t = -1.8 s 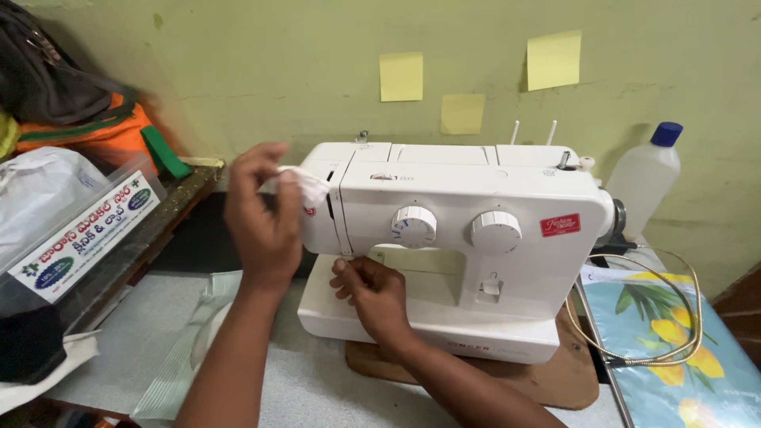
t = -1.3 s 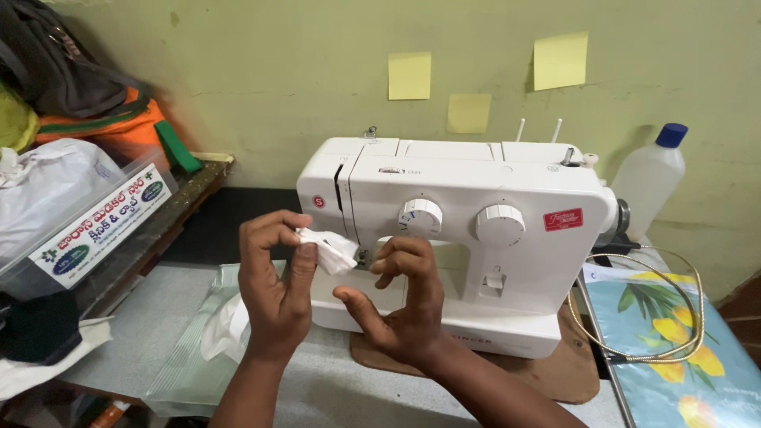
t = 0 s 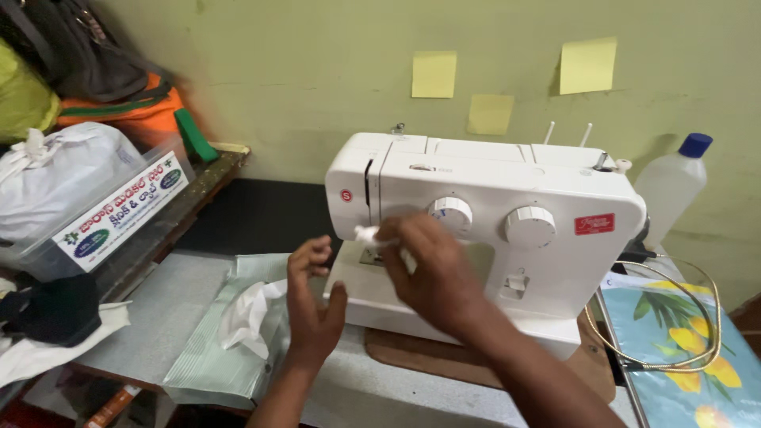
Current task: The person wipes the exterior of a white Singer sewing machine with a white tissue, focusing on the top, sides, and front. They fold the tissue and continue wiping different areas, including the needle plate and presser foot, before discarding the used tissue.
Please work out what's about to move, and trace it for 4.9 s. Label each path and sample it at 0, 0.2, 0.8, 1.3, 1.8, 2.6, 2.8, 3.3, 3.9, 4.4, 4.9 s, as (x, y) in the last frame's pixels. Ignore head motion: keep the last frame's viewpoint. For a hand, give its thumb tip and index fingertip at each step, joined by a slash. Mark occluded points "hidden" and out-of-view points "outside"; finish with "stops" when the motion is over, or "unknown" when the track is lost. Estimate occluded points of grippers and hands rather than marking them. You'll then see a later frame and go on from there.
crumpled white tissue: (371, 235) (361, 182) (359, 185) (344, 182) (318, 208) (346, 282) (356, 282) (339, 278) (359, 280) (367, 278) (368, 299)
left hand: (341, 280)/(324, 257) (375, 263)/(328, 214) (371, 272)/(324, 215) (367, 276)/(323, 219) (379, 255)/(358, 220) (354, 301)/(334, 272) (354, 301)/(346, 286) (328, 297)/(318, 274) (362, 300)/(338, 283) (342, 289)/(326, 272) (364, 318)/(351, 281)
right hand: (378, 243)/(376, 236) (384, 199)/(372, 183) (374, 222)/(362, 202) (357, 227)/(345, 203) (333, 248)/(319, 201) (356, 287)/(364, 281) (359, 284)/(359, 275) (370, 290)/(377, 284) (378, 294)/(386, 292) (405, 286)/(401, 283) (405, 296)/(401, 290)

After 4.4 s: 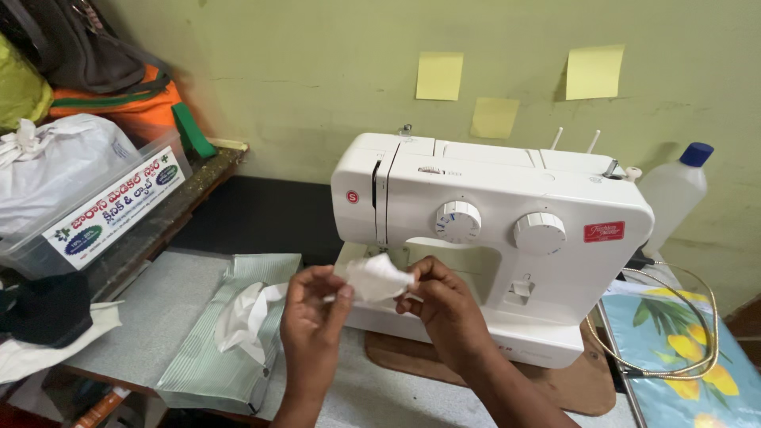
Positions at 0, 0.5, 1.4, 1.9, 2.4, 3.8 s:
crumpled white tissue: (376, 278) (376, 299) (408, 311) (499, 248) (607, 159) (402, 142)
left hand: (351, 288)/(335, 270) (371, 318)/(358, 280) (410, 328)/(407, 299) (440, 234)/(436, 221) (425, 179)/(433, 157) (417, 200)/(364, 147)
right hand: (414, 287)/(410, 283) (415, 298)/(411, 292) (441, 309)/(436, 266) (520, 256)/(529, 240) (563, 204)/(565, 162) (448, 197)/(425, 153)

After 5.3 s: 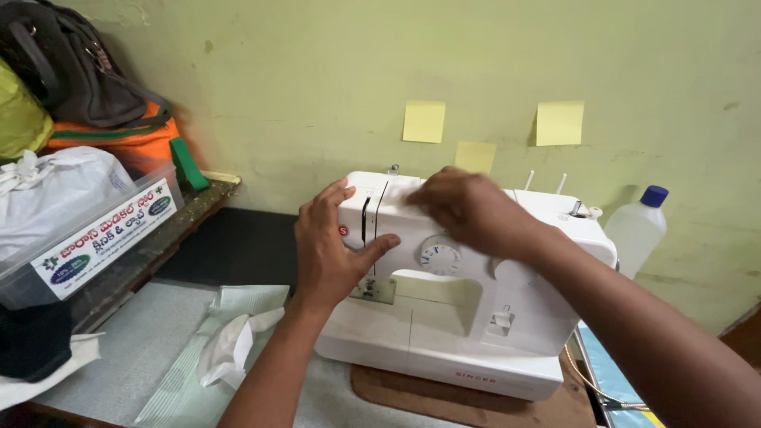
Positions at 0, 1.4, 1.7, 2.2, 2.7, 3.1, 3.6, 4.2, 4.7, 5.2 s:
crumpled white tissue: (407, 194) (430, 196) (429, 195) (352, 172) (350, 186) (345, 192) (338, 199) (344, 180) (328, 182) (324, 195)
left hand: (399, 240)/(348, 189) (401, 243)/(350, 190) (389, 243)/(342, 194) (356, 259)/(352, 223) (354, 261)/(351, 227) (358, 262)/(344, 220) (345, 232)/(320, 177) (335, 204)/(341, 174) (318, 264)/(322, 191) (291, 280)/(330, 219)
right hand: (427, 211)/(408, 201) (425, 209)/(429, 201) (420, 207)/(425, 198) (346, 220)/(350, 173) (367, 236)/(359, 186) (292, 210)/(337, 208) (333, 161)/(312, 157) (395, 233)/(397, 186) (389, 231)/(397, 184) (388, 232)/(396, 185)

